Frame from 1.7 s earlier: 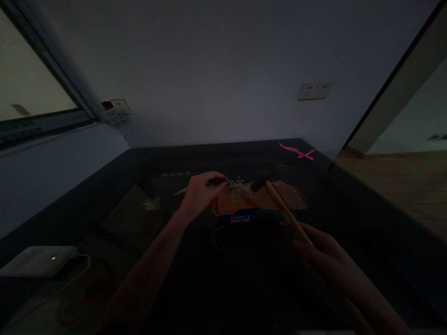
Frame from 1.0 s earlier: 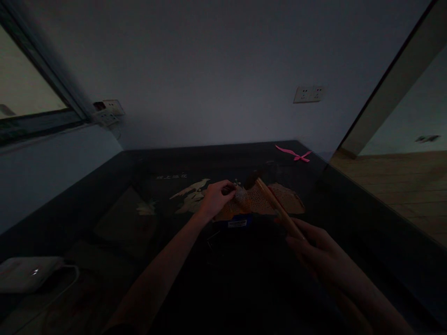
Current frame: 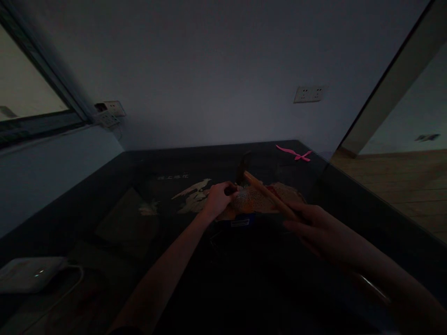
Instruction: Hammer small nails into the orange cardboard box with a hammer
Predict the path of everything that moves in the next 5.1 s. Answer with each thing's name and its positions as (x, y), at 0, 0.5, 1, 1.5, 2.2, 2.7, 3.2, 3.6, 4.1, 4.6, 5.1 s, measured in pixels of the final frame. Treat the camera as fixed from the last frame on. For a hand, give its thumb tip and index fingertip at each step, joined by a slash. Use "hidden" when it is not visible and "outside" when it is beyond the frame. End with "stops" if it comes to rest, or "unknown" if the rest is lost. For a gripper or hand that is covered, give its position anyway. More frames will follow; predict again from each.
wooden-handled hammer: (269, 194) (270, 192) (267, 201) (269, 200) (276, 205) (285, 217) (290, 222) (297, 225) (289, 216) (290, 209) (285, 210)
small metal nail: hidden hidden hidden hidden hidden hidden hidden (217, 223) (225, 202) (242, 188) (242, 189)
left hand: (237, 194)/(237, 191) (237, 195)/(237, 192) (237, 195)/(238, 193) (237, 195)/(238, 192) (237, 197)/(239, 186) (218, 196)/(219, 192) (217, 237)/(219, 235) (212, 231)/(216, 232) (224, 206)/(225, 204) (242, 188)/(240, 187) (242, 190)/(240, 188)
right hand: (281, 223)/(273, 216) (282, 225)/(275, 219) (281, 226)/(272, 219) (282, 229)/(272, 219) (288, 235)/(277, 221) (296, 248)/(284, 231) (300, 259)/(288, 238) (307, 262)/(297, 242) (296, 249)/(285, 231) (291, 237)/(283, 221) (288, 238)/(280, 224)

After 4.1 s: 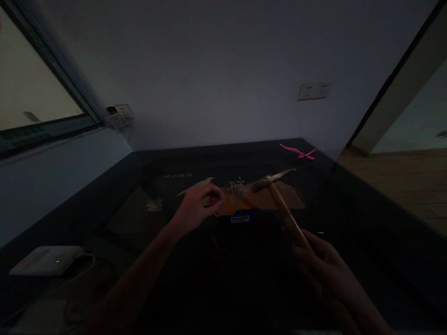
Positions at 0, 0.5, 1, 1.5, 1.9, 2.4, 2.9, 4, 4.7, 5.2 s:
wooden-handled hammer: (286, 212) (287, 206) (283, 206) (281, 194) (267, 195) (267, 195) (270, 192) (269, 199) (271, 201) (272, 204)
small metal nail: (223, 197) (241, 185) (242, 186) (241, 190) (240, 191) (240, 191) (240, 191) hidden hidden hidden
left hand: (222, 202)/(223, 199) (241, 185)/(239, 184) (241, 187)/(239, 185) (240, 190)/(241, 188) (240, 190)/(241, 189) (240, 191)/(242, 190) (240, 192)/(241, 190) (241, 192)/(243, 189) (226, 190)/(228, 189) (226, 191)/(228, 190)
right hand: (291, 243)/(283, 227) (287, 232)/(282, 218) (284, 233)/(279, 220) (285, 225)/(280, 210) (277, 223)/(271, 210) (278, 225)/(271, 213) (278, 224)/(273, 209) (278, 227)/(269, 215) stops

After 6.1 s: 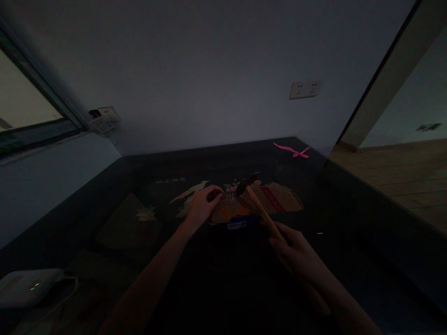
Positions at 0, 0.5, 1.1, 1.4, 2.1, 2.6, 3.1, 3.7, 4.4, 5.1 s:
wooden-handled hammer: (264, 212) (267, 211) (267, 211) (266, 211) (266, 212) (266, 213) (267, 212) (274, 208) stops
small metal nail: hidden hidden hidden hidden hidden hidden hidden hidden (213, 260) (225, 199)
left hand: (221, 195)/(224, 194) (221, 196)/(223, 195) (221, 197)/(223, 197) (222, 198)/(223, 197) (222, 199)/(224, 199) (222, 200)/(224, 199) (215, 198)/(216, 192) (218, 273)/(220, 269) (205, 264)/(210, 263) (223, 205)/(223, 197)

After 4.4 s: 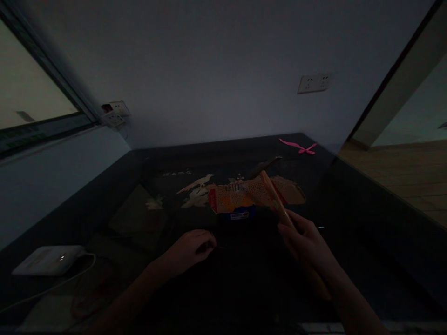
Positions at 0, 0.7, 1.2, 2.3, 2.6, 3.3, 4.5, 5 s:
wooden-handled hammer: (278, 199) (276, 199) (275, 201) (274, 185) (272, 183) (271, 193) (272, 194) (277, 191)
small metal nail: (217, 246) (229, 189) (244, 181) (243, 186) stops
left hand: (210, 249)/(214, 249) (228, 194)/(228, 187) (243, 182)/(244, 181) (242, 187)/(244, 185) stops

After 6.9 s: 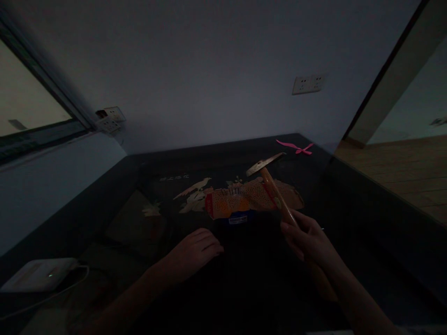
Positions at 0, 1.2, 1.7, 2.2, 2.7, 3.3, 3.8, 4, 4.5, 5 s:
wooden-handled hammer: (278, 196) (278, 197) (277, 199) (277, 184) (272, 188) (269, 200) (273, 196) (269, 199) (270, 200) (277, 195)
left hand: (217, 253)/(222, 253) (242, 185)/(242, 184) (243, 187)/(243, 186) stops
right hand: (278, 221)/(272, 209) (278, 219)/(272, 209) (277, 221)/(272, 210) (284, 216)/(279, 200) (284, 223)/(276, 208) (281, 228)/(272, 215) (283, 228)/(275, 215) (282, 230)/(273, 218) (283, 231)/(274, 216) (285, 226)/(279, 214)

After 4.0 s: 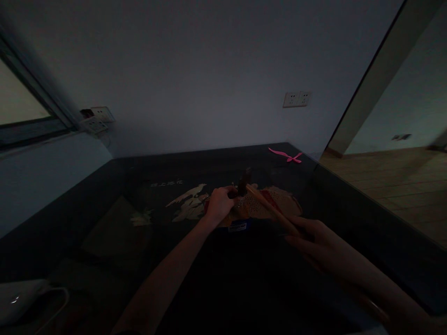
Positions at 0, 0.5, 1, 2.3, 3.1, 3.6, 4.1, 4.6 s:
wooden-handled hammer: (271, 207) (271, 208) (278, 203) (278, 203) (278, 205) (277, 205) (277, 207) (280, 197)
left hand: (239, 197)/(240, 194) (238, 198)/(241, 194) (241, 197)/(240, 195) (219, 257)/(219, 255) (241, 191)/(241, 191) (243, 194)/(242, 194) stops
right hand: (285, 237)/(275, 225) (286, 238)/(275, 223) (288, 233)/(279, 221) (282, 230)/(273, 215) (281, 228)/(273, 217) (280, 227)/(273, 216) (279, 227)/(272, 217) (287, 225)/(279, 211)

